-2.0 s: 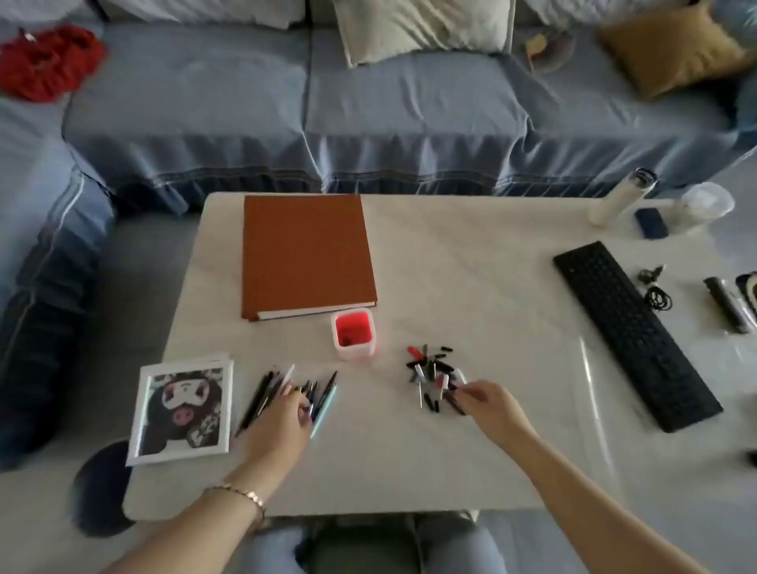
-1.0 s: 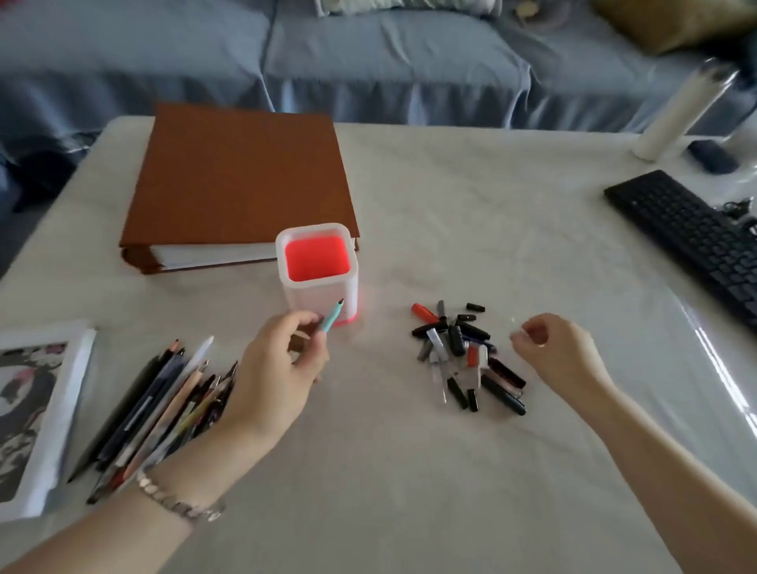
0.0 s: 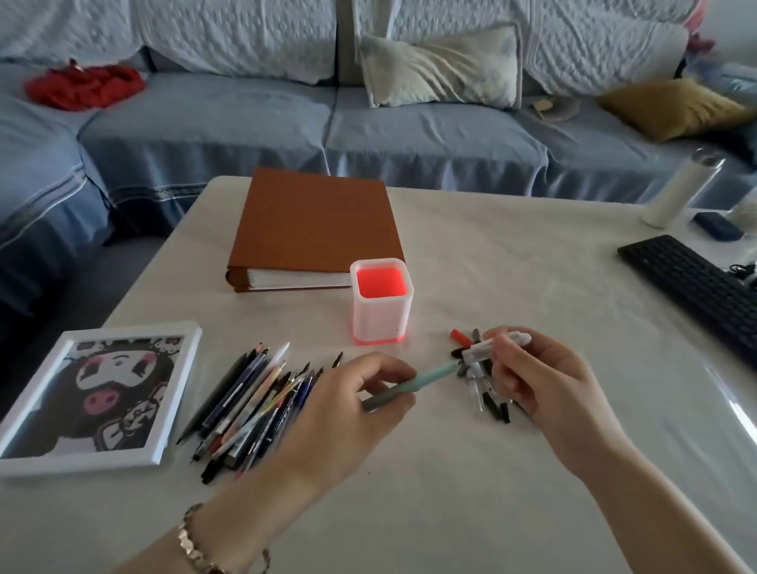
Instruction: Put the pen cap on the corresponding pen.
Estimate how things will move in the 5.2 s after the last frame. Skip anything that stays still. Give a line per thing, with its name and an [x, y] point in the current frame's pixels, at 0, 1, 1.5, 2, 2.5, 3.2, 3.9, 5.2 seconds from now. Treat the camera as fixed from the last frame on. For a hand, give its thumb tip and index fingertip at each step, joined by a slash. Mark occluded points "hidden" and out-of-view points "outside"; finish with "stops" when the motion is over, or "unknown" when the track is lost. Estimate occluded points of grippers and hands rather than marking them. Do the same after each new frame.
light blue pen: [408, 386] [472, 400] [443, 390] stops
translucent white pen cap: [491, 348] [471, 350] [430, 355] stops
black double-ended marker: [332, 367] [325, 378] [342, 376] [361, 373] [406, 375] [405, 384] [367, 390] [405, 397]
thick black pen cap: hidden hidden hidden hidden [492, 330] [441, 368] [489, 355] [489, 355]
black pen cap with clip: hidden hidden hidden hidden hidden hidden [492, 385] [443, 382]
left hand: [416, 394]/[426, 382] [318, 408]/[317, 402] [334, 385]/[334, 382] [365, 368]/[367, 371] [414, 379]/[423, 378] [424, 383]/[435, 379] [376, 393]/[382, 399] [426, 397]/[425, 384]
right hand: [492, 335]/[480, 346] [461, 354]/[460, 373] [467, 370]/[459, 356] [458, 343]/[457, 339] [492, 329]/[493, 306] [451, 361]/[448, 341] [499, 368]/[490, 363] [441, 380]/[430, 369]

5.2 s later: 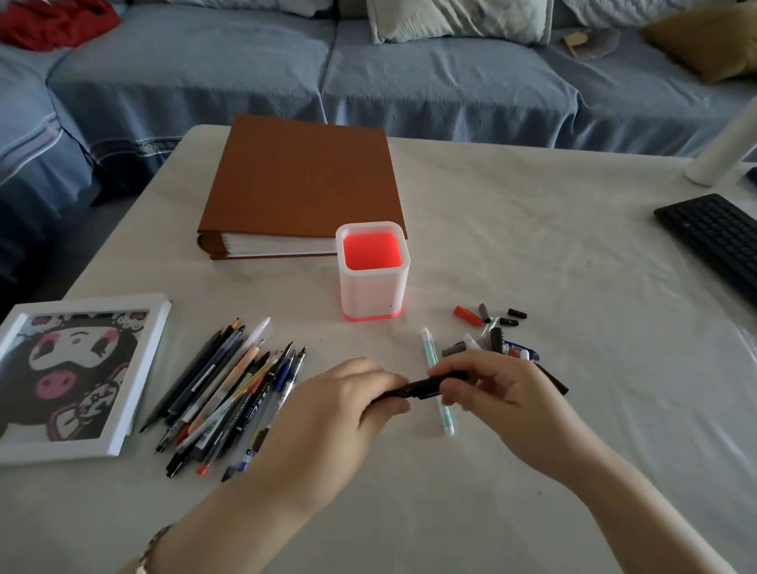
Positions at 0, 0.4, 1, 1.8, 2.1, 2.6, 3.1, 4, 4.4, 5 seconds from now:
black double-ended marker: [393, 395] [392, 403] [384, 399] [389, 401] [385, 403] [396, 410] [396, 406] [376, 368] [345, 362] [355, 363]
black pen cap with clip: [438, 383] [442, 393] [497, 369] stops
long black marker cap: hidden [546, 379] [547, 377] [529, 350] [502, 375] [475, 365] [462, 380] [402, 349] [324, 311] [300, 351]
small black cap: [517, 314] [517, 314] [517, 314] [517, 314] [517, 314] [517, 314] [517, 314] [518, 313] [518, 313] [445, 386]
left hand: [415, 402]/[417, 383] [400, 408]/[397, 406] [391, 398]/[391, 398] [396, 405]/[401, 415] [394, 408]/[400, 416] [403, 413]/[411, 411] [406, 411]/[412, 405] [377, 371]/[396, 372] [344, 334]/[347, 337] [340, 352]/[330, 347]
right hand: [436, 376]/[421, 367] [446, 391]/[436, 391] [563, 386]/[549, 380] [525, 366]/[518, 353] [488, 374]/[479, 378] [462, 370]/[473, 338] [459, 379]/[461, 359] [495, 331]/[484, 322] [530, 315]/[517, 310] [440, 390]/[428, 384]

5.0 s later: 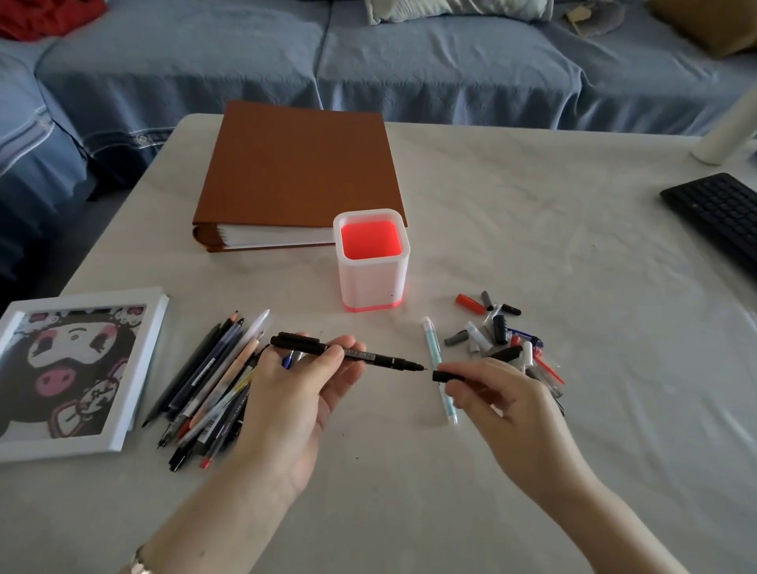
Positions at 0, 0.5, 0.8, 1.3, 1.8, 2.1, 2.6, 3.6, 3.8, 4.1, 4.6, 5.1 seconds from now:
black double-ended marker: [355, 354] [377, 399] [387, 411] [366, 374] [373, 376] [387, 379] [407, 400] [407, 368] [412, 373] stops
long black marker cap: [298, 343] [319, 388] [334, 417] [329, 389] [335, 392] [344, 394] [355, 410] [397, 335] stops
small black cap: [447, 376] [454, 380] [453, 402] hidden hidden hidden hidden hidden hidden hidden hidden hidden
small black cap: [511, 310] [511, 310] [511, 310] [511, 310] [515, 302] [508, 350] [471, 386] [434, 418] [428, 422] stops
black gel pen with clear barrel: hidden hidden hidden hidden hidden hidden hidden [301, 370] [314, 374] [334, 370] [336, 377] [343, 380]
left hand: [340, 343]/[328, 338] [369, 411]/[357, 403] [383, 426]/[390, 418] [357, 381]/[358, 391] [363, 383]/[364, 394] [375, 391]/[393, 386] [393, 409]/[413, 406] [293, 392]/[293, 391] [305, 388]/[309, 382] [335, 368]/[338, 367] [342, 375]/[343, 398] [351, 378]/[357, 389]
right hand: [442, 380]/[430, 375] [452, 382]/[433, 381] [457, 402]/[433, 402] [503, 362]/[483, 343] [517, 300]/[513, 299] [498, 355]/[493, 348] [460, 387]/[453, 379] [414, 382]/[406, 362] [413, 386]/[415, 362] [527, 352]/[510, 343] [493, 331]/[497, 335] [499, 311]/[510, 297]

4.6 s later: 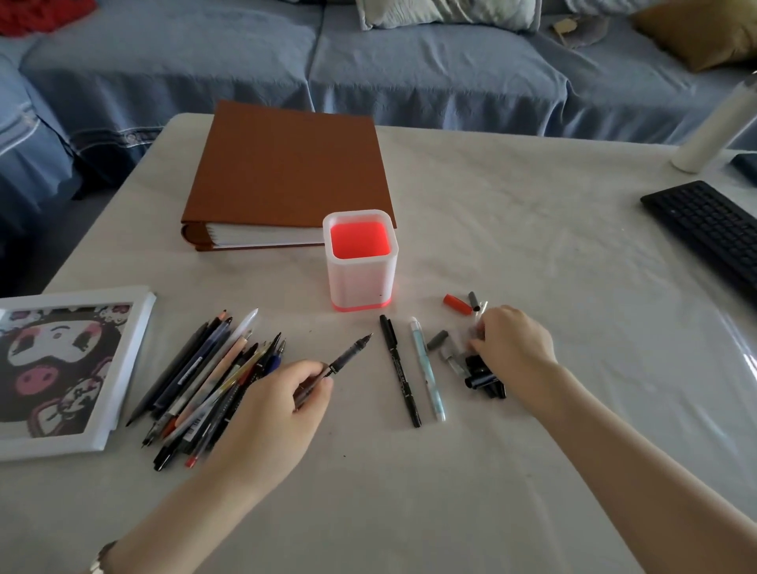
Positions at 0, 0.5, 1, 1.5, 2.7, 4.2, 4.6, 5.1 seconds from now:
black gel pen with clear barrel: [324, 374] [328, 375] [334, 377] [357, 394] [337, 385] [396, 403] [385, 409] [354, 427]
dark gray pen cap: [530, 397] [530, 397] [530, 397] hidden hidden [539, 380] [479, 383] [397, 416]
clear pen cap: hidden [492, 311] [458, 322] [420, 373] [440, 333] hidden hidden hidden
left hand: [330, 372]/[330, 395] [339, 376]/[345, 386] [348, 383]/[359, 388] [374, 402]/[386, 376] [354, 387]/[371, 366] [389, 404]/[403, 396] [388, 415]/[401, 407] [393, 426]/[390, 423]
right hand: [480, 331]/[484, 335] [485, 311]/[497, 298] [458, 312]/[443, 299] [420, 378]/[410, 369] [434, 338]/[429, 330] [532, 376]/[537, 383] [486, 375]/[460, 374] [412, 401]/[398, 414]

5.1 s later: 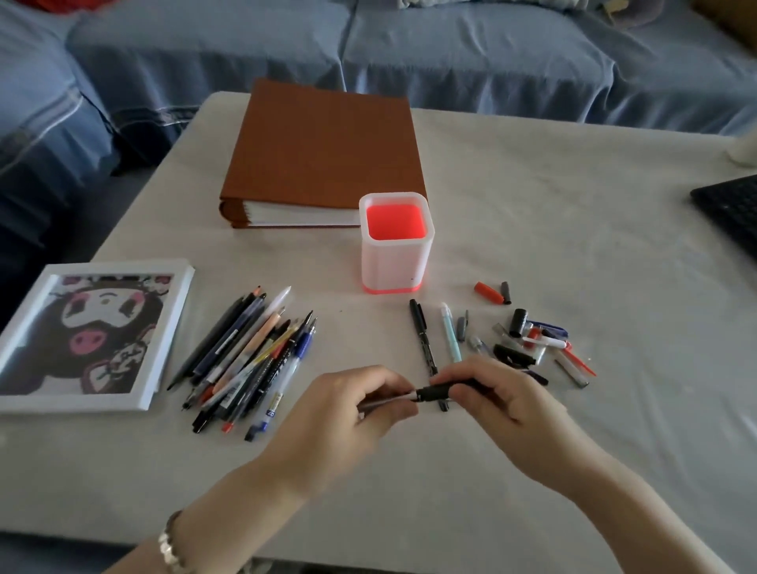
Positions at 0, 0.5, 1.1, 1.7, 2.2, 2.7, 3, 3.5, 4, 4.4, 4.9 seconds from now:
black gel pen with clear barrel: [400, 399] [395, 374] [406, 358] stops
dark gray pen cap: [442, 391] [450, 363] [394, 319] stops
pen with blue grip: [284, 381] [284, 381] [306, 355] [380, 345] [398, 352] [402, 362] [408, 365] [440, 376] [431, 364] stops
blue pen cap: [548, 329] [548, 329] [548, 329] [543, 324] [520, 315] [475, 339] [465, 353] [481, 330] [416, 313] stops
frosted white pen: hidden hidden hidden [295, 380] [295, 380] [295, 380] [295, 380] [314, 369] [326, 363] [363, 357] [396, 359]
clear pen cap: hidden hidden hidden hidden hidden hidden hidden hidden hidden [529, 326] [541, 306]
left hand: [424, 406]/[421, 403] [367, 362]/[356, 383] [281, 413]/[283, 401] [379, 347]/[382, 357] [405, 356]/[410, 356] [412, 365]/[419, 368] [416, 366]/[424, 371] [381, 350]/[365, 371] [317, 386]/[321, 367] [367, 353]/[373, 338] [402, 356]/[417, 351]
right hand: [443, 383]/[431, 393] [427, 364]/[434, 365] [409, 323]/[419, 292] [541, 320]/[535, 320] [519, 308]/[515, 304] [487, 322]/[474, 325] [472, 340]/[460, 342] [465, 326]/[448, 341] [448, 326]/[453, 304] [513, 330]/[524, 319] [530, 308]/[524, 308]

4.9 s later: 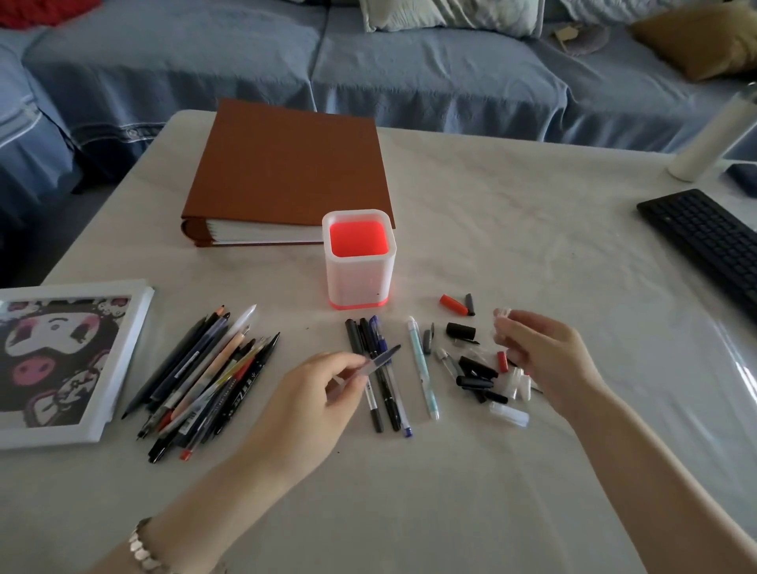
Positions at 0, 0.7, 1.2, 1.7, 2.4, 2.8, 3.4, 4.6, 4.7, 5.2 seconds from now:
frosted white pen: [354, 376] [390, 384] [390, 392] [357, 395] [372, 395] [348, 398] [352, 395] [344, 392] [341, 389] [413, 389]
clear pen cap: [502, 317] [457, 349] [444, 370] [506, 371] hidden hidden hidden hidden hidden hidden
clear pen cap with clip: hidden hidden hidden hidden hidden [486, 358] [482, 348] [402, 376] [399, 375] [441, 325]
left hand: [366, 372]/[381, 367] [396, 389]/[421, 371] [399, 399]/[405, 384] [363, 395]/[374, 406] [379, 398]/[391, 405] [357, 404]/[369, 403] [363, 400]/[373, 405] [371, 396]/[382, 386] [365, 394]/[377, 370] [234, 383]/[229, 359]
right hand: [492, 319]/[487, 319] [452, 350]/[449, 331] [434, 370]/[431, 361] [506, 368]/[496, 359] [479, 350]/[472, 350] [486, 358]/[483, 348] [481, 353]/[481, 350] [402, 376]/[390, 377] [398, 373]/[386, 374] [424, 328]/[415, 348]

